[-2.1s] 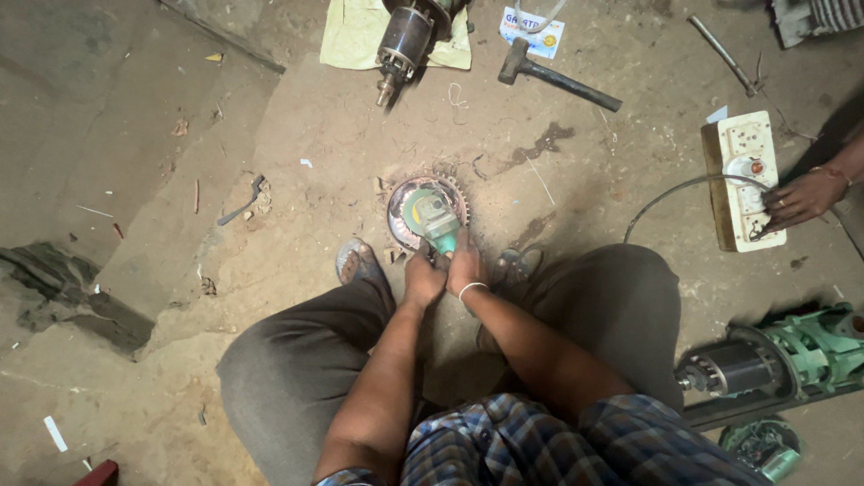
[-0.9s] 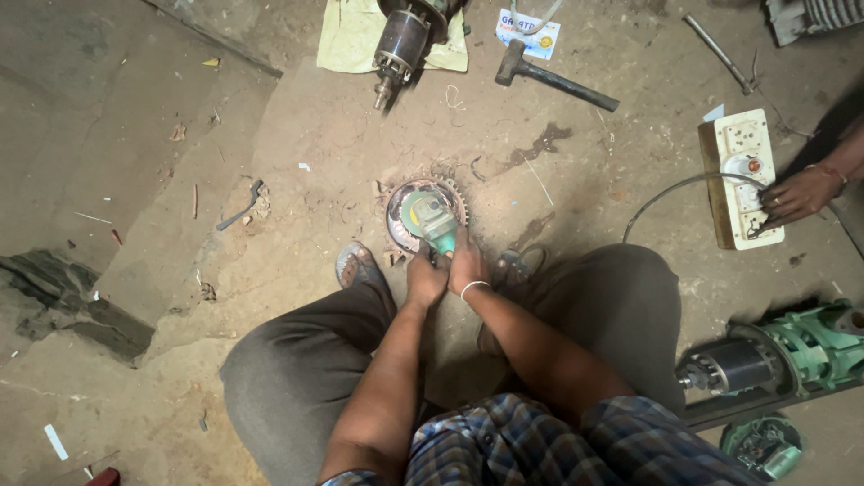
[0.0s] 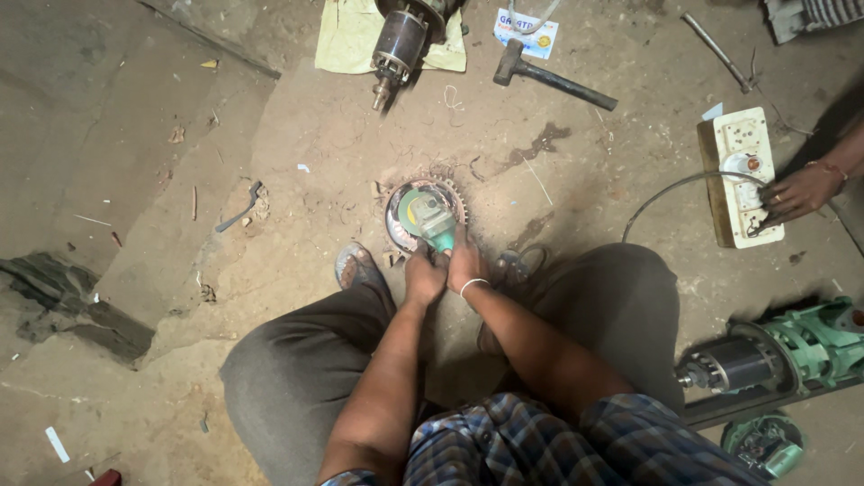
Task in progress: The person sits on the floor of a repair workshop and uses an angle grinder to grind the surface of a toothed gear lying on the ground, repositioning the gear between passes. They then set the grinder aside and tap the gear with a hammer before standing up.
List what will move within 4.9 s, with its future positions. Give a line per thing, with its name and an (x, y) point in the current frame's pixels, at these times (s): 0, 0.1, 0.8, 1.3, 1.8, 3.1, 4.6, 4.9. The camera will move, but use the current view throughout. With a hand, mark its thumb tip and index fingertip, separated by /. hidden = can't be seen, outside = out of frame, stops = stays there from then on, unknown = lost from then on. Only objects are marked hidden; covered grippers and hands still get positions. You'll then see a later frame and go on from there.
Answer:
right hand: (453, 249)/(460, 226) (453, 247)/(460, 226) (462, 225)/(448, 239) (456, 229)/(453, 236) (450, 246)/(457, 227) (452, 231)/(452, 232) (446, 250)/(455, 232) (460, 231)/(452, 243)

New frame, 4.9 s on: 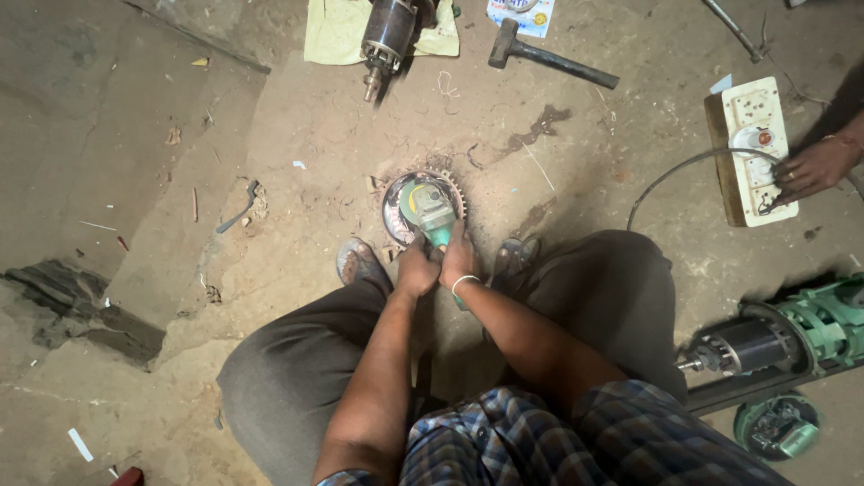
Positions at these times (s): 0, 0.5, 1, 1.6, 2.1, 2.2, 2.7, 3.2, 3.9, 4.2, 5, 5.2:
green angle grinder: (435, 219) (439, 219) (426, 225) (466, 197) (582, 110) (614, 84) (652, 145) (605, 161) (614, 157) stops
metal-handled hammer: (545, 58) (545, 58) (545, 58) (545, 58) (545, 58) (545, 58) (545, 58) (545, 58) (545, 58) (536, 63) (525, 65) (514, 65)
toothed gear-like motor housing: (423, 208) (423, 208) (423, 208) (423, 208) (423, 208) (423, 208) (423, 208) (423, 208) (426, 218) (424, 223) stops
left hand: (440, 251)/(428, 236) (446, 249)/(427, 226) (432, 241)/(422, 247) (496, 271)/(488, 233) (576, 232)/(553, 183) (587, 249)/(577, 183) (195, 326)/(148, 306) (170, 422)/(121, 413) (393, 213)/(393, 195) (414, 240)/(404, 214) (426, 245)/(428, 226) (449, 244)/(434, 217)
right hand: (460, 221)/(453, 234) (457, 223)/(457, 226) (444, 208)/(438, 223) (452, 216)/(463, 175) (539, 155)/(586, 108) (579, 129)/(649, 64) (629, 167)/(641, 156) (587, 175)/(608, 160) (585, 145)/(594, 120) (541, 94)/(554, 56) (536, 68)/(544, 53) (523, 80)/(534, 62)

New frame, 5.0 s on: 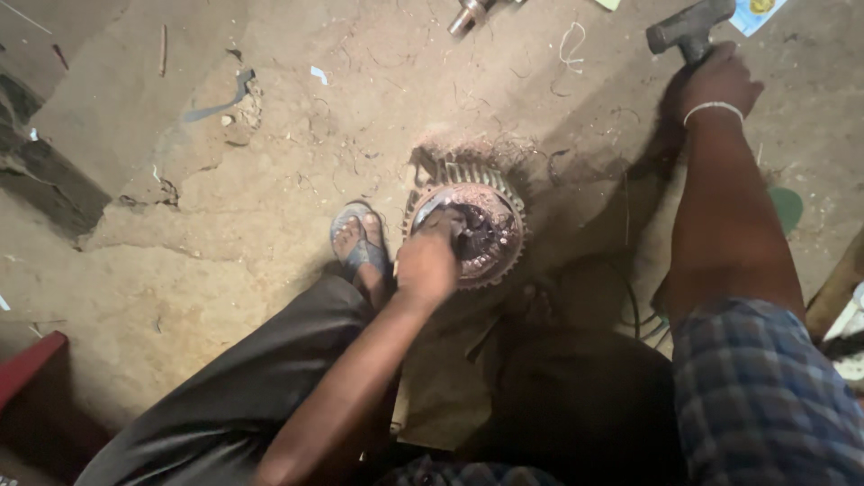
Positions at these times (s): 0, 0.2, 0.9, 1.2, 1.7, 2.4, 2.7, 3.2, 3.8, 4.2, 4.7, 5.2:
metal-handled hammer: (698, 51) (688, 50) outside outside outside outside outside outside outside outside (756, 457) (764, 459)
toothed gear-like motor housing: (464, 227) (463, 225) (467, 205) (469, 193) (467, 196) (471, 200) (467, 201) (461, 187) (455, 192) (456, 185) (453, 179) (459, 184)
left hand: (452, 251)/(463, 226) (479, 259)/(475, 215) (475, 232)/(465, 202) (493, 223)/(515, 187) (506, 221)/(511, 197) (450, 191)/(452, 184) (470, 221)/(478, 207) (466, 222)/(461, 219) (449, 198)/(451, 170) (448, 221)/(436, 210) (439, 217)/(443, 201) (456, 217)/(453, 209)
right hand: (701, 52)/(726, 34) (676, 66)/(708, 46) outside outside (825, 450)/(836, 446) (790, 436)/(801, 410) (774, 422)/(782, 408) (725, 410)/(739, 389) (711, 393)/(735, 360) (699, 371)/(724, 348) (689, 348)/(711, 319) (695, 347)/(718, 311)

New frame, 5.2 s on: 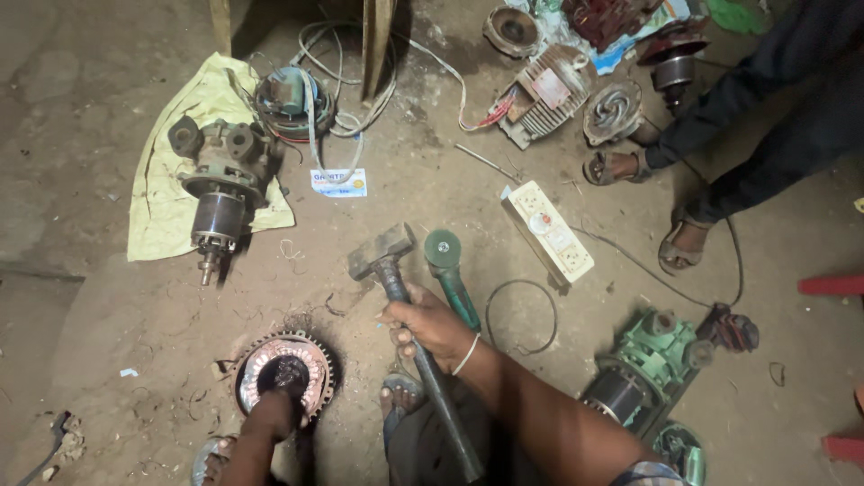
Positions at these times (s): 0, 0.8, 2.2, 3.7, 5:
metal-handled hammer: (412, 324) (411, 326) (415, 310) (376, 350) (351, 369)
left hand: (299, 402)/(296, 400) (288, 418)/(288, 420) (313, 387)/(313, 384) (111, 468)/(102, 448) (102, 475)/(103, 452)
right hand: (381, 315)/(386, 296) (380, 313)/(387, 297) (402, 306)/(402, 297) (370, 363)/(379, 355) (347, 382)/(354, 361)

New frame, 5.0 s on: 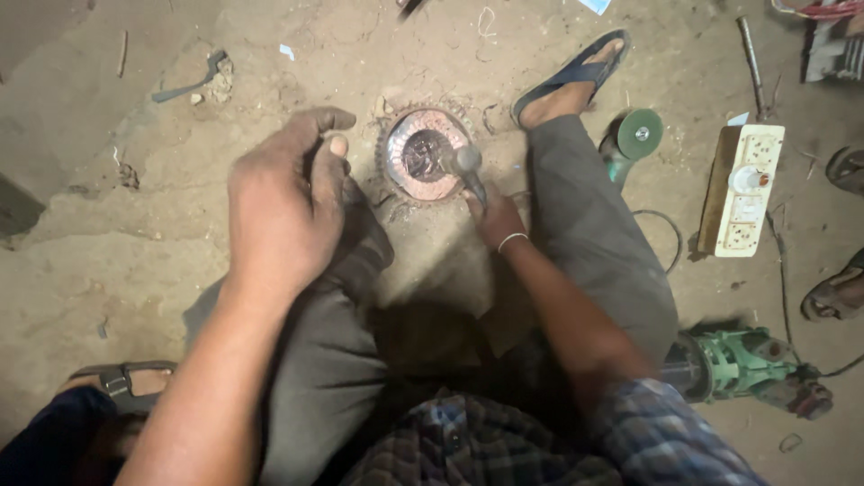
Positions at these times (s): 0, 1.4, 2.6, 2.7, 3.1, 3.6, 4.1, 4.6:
metal-handled hammer: (477, 189) (502, 147) (485, 198) (474, 202) (461, 202) (432, 182) (432, 156) (449, 139)
left hand: (336, 139)/(341, 117) (310, 151)/(318, 125) (310, 148)/(316, 121) (312, 149)/(315, 121) (303, 150)/(310, 120) (284, 151)/(285, 116) (276, 154)/(276, 119) (277, 157)/(278, 123)
right hand: (468, 198)/(481, 184) (485, 162)/(504, 150) (468, 209)/(482, 206) (458, 214)/(474, 212) (448, 212)/(464, 204) (426, 197)/(440, 175) (431, 170)/(446, 157) (442, 152)/(455, 143)

